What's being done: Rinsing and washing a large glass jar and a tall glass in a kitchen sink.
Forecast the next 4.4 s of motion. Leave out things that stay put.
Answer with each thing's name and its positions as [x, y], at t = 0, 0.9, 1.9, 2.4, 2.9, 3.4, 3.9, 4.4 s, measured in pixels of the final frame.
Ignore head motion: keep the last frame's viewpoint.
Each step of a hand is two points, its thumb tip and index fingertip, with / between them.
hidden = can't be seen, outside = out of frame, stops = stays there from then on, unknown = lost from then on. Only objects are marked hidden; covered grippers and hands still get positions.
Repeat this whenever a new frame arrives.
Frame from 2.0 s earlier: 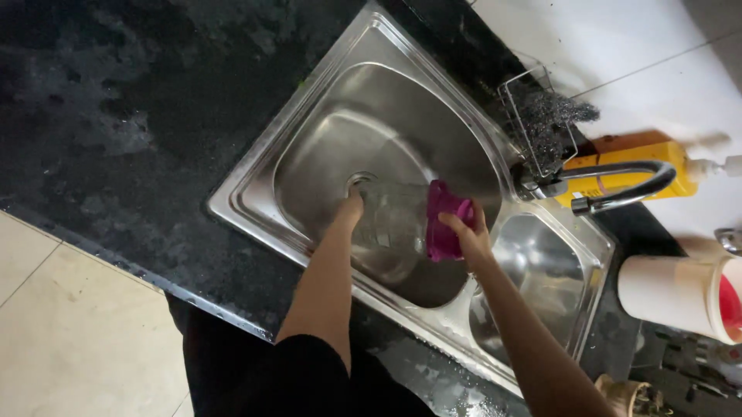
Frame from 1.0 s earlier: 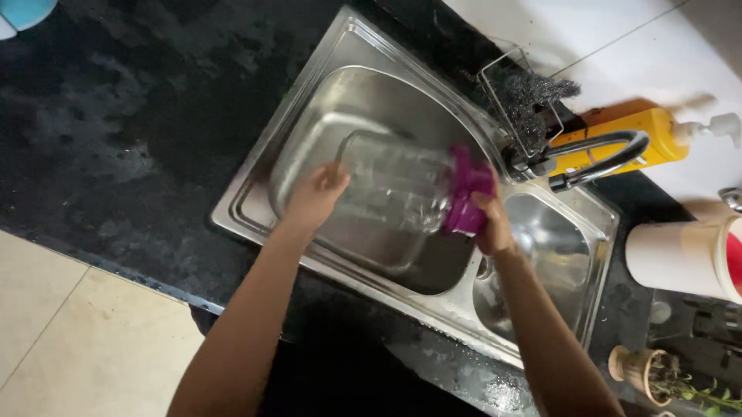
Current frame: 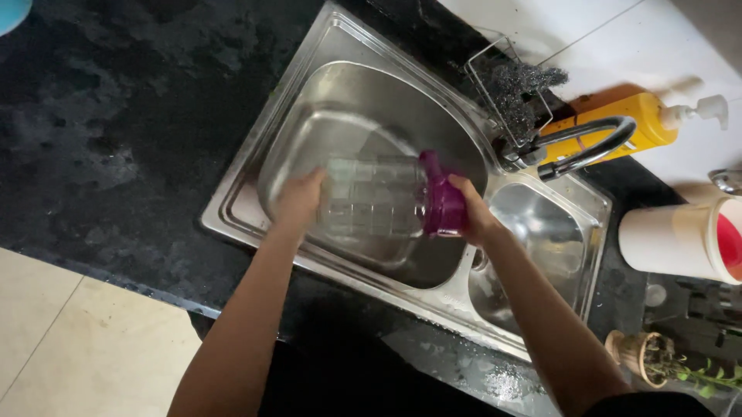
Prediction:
large glass jar with magenta handle: [376, 197] [374, 204] [376, 199] [380, 203] [387, 207] [385, 205] [387, 204] [379, 204]
left hand: [317, 174]/[319, 187] [321, 177]/[332, 195] [311, 172]/[328, 193] [335, 179]/[330, 200] [343, 189]/[340, 204] [335, 186]/[333, 198] [316, 176]/[333, 192] [315, 176]/[331, 193]
right hand: [447, 174]/[431, 194] [440, 173]/[430, 195] [445, 182]/[458, 163] [445, 193]/[454, 145] [446, 183]/[458, 156] [463, 190]/[471, 166] [469, 197]/[476, 168] [461, 182]/[463, 164]

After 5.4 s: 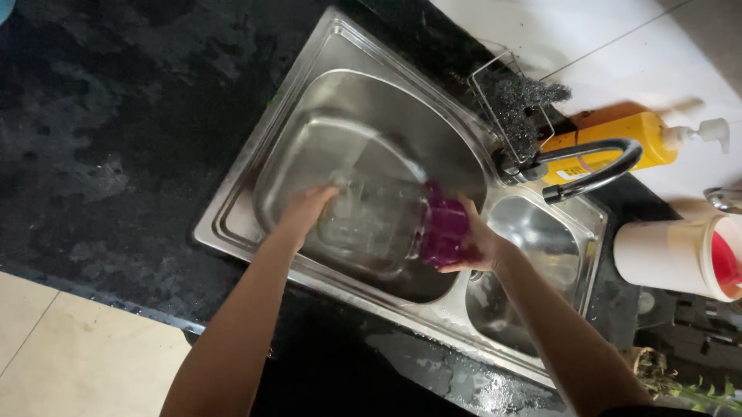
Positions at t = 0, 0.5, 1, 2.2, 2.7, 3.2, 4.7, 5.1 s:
large glass jar with magenta handle: [373, 217] [377, 223] [377, 214] [379, 206] [378, 221] [374, 211] [402, 200] [409, 205]
round magenta jar lid: [448, 231] [443, 227] [426, 206] [382, 204] [412, 204] [308, 201] [145, 142] [145, 142]
left hand: [337, 190]/[325, 193] [338, 197]/[333, 203] [337, 198]/[333, 206] [359, 177]/[356, 180] [375, 171]/[368, 159] [296, 214]/[256, 184] [373, 179]/[381, 163] [385, 204]/[378, 193]
right hand: [455, 189]/[432, 227] [444, 193]/[433, 228] [407, 184]/[440, 191] [382, 240]/[382, 166] [424, 203]/[407, 178] [421, 230]/[419, 223] [412, 234]/[429, 213] [452, 237]/[458, 233]

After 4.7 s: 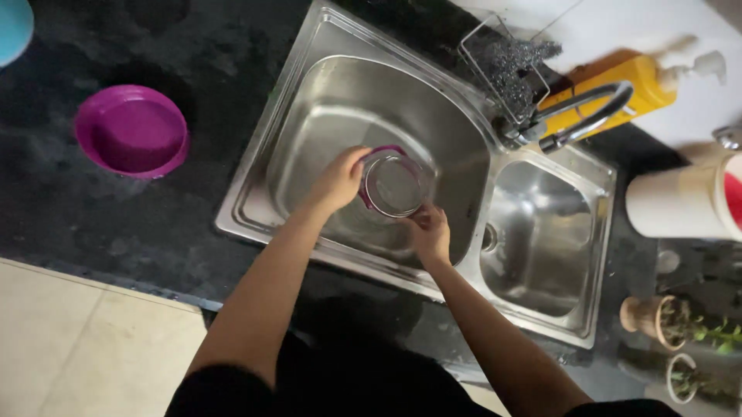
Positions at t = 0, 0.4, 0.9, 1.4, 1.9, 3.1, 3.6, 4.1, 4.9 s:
large glass jar with magenta handle: [388, 188] [403, 196] [408, 200] [404, 181] [414, 181] [385, 191] [376, 187] [355, 182] [352, 181]
left hand: [360, 166]/[369, 152] [379, 193]/[375, 184] [367, 217]/[358, 210] [365, 218]/[363, 205] [373, 228]/[375, 225] [325, 158]/[326, 175] [349, 146]/[325, 150] [375, 156]/[356, 138] [368, 150]/[348, 139]
right hand: [399, 221]/[418, 202] [437, 226]/[444, 223] [384, 220]/[384, 199] [412, 197]/[400, 170] [440, 189]/[450, 147] [420, 209]/[427, 192] [411, 212]/[418, 210] [387, 229]/[392, 229] [384, 230]/[389, 230]

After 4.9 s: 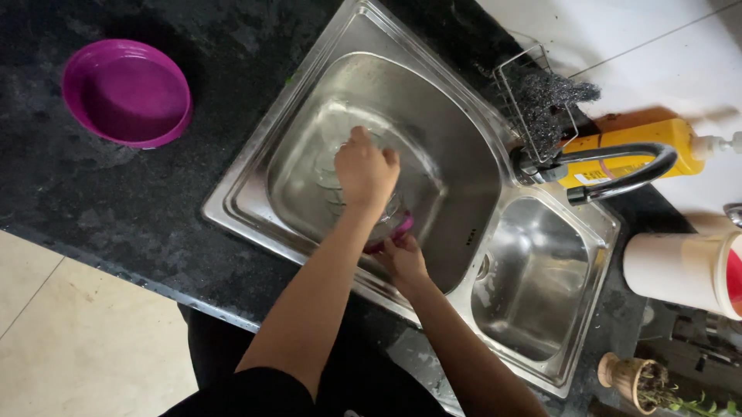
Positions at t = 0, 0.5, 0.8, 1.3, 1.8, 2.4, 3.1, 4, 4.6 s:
large glass jar with magenta handle: [361, 184] [397, 206] [399, 204] [423, 220] [387, 217] [381, 229] [392, 191] [315, 177] [314, 96]
round magenta jar lid: [126, 94] [126, 94] [126, 94] [126, 94] [85, 111] [228, 122] [235, 157] [220, 83] [476, 151]
left hand: [386, 153]/[365, 140] [349, 151]/[345, 162] [342, 181]/[335, 179] [168, 107]/[166, 83] [51, 116]/[5, 105] [209, 142]/[204, 84] [250, 164]/[276, 182] [178, 112]/[191, 111] [401, 138]/[370, 78]
right hand: [388, 237]/[392, 236] [440, 221]/[444, 210] [460, 217]/[459, 202] [482, 206]/[471, 208] [499, 188]/[492, 211] [486, 189]/[480, 216] [503, 180]/[504, 212] [386, 176]/[390, 182] [381, 177]/[369, 181]

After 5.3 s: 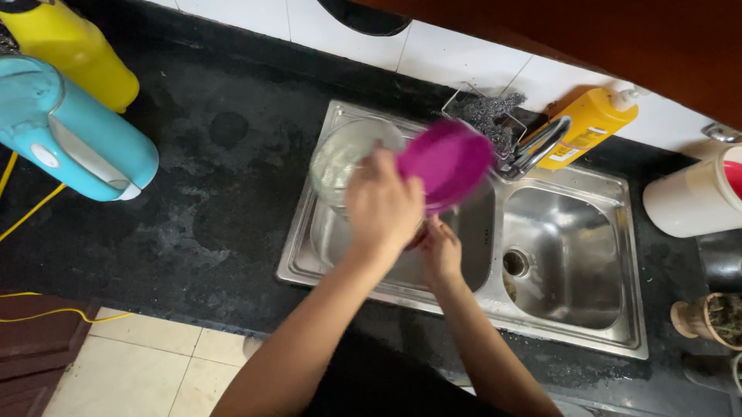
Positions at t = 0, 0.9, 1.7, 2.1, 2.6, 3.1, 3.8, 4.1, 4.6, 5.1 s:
large glass jar with magenta handle: [357, 171] [161, 377] outside outside outside outside outside outside hidden hidden
round magenta jar lid: [445, 164] outside outside outside outside outside outside outside outside hidden
left hand: [413, 179]/[390, 164] outside outside outside outside outside outside outside outside unknown
right hand: [431, 217]/[423, 217] outside unknown

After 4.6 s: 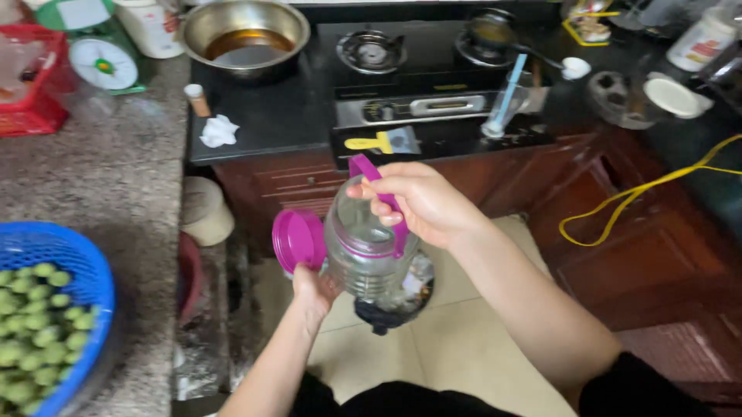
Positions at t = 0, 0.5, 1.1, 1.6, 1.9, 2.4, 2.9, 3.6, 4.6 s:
large glass jar with magenta handle: [369, 237] [136, 169] [92, 192] [83, 192] [41, 165] [62, 172] [62, 172] hidden hidden
round magenta jar lid: [299, 241] [76, 166] [42, 181] [40, 182] [29, 181] [23, 208] [21, 194] hidden hidden
tall glass with blue straw: [508, 108] [508, 108] [508, 108] [508, 108] [508, 108] [508, 108] [508, 108] [530, 93] outside
left hand: [307, 252]/[326, 254] [109, 184]/[136, 195] [66, 201]/[82, 211] [50, 202]/[60, 210] [34, 219]/[33, 221] outside [32, 71]/[36, 74] [520, 131]/[506, 110] [720, 216]/[722, 180]
right hand: [369, 182]/[367, 180] [78, 99]/[84, 94] [29, 109]/[25, 113] [18, 114]/[17, 115] [18, 114]/[15, 118] outside [309, 198]/[300, 191] [670, 323]/[666, 308] outside

